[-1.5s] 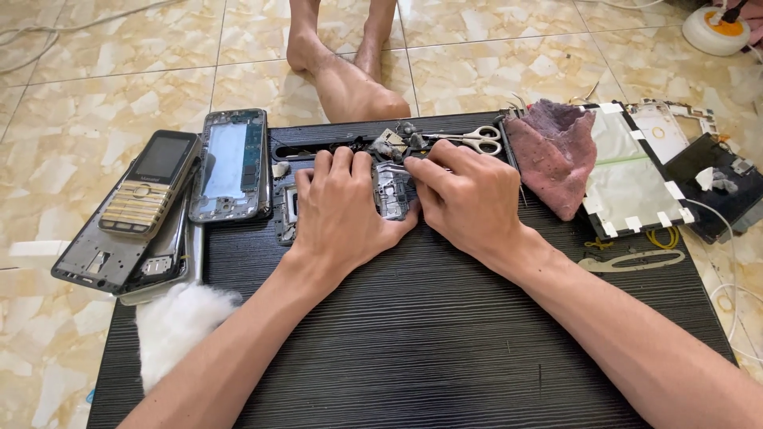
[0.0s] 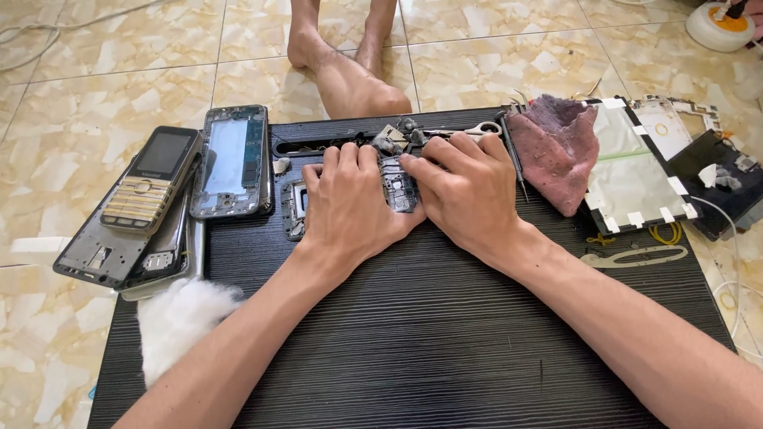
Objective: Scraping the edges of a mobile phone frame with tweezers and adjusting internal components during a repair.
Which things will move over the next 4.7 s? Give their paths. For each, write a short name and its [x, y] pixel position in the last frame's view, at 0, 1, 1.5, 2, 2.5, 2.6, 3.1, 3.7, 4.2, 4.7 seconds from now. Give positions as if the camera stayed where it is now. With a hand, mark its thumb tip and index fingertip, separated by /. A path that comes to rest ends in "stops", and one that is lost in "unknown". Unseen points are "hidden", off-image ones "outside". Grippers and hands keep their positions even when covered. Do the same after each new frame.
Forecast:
right hand: [415, 158]/[403, 162] [427, 173]/[407, 167] [429, 170]/[407, 161] [427, 174]/[406, 164] [426, 177]/[404, 161] stops

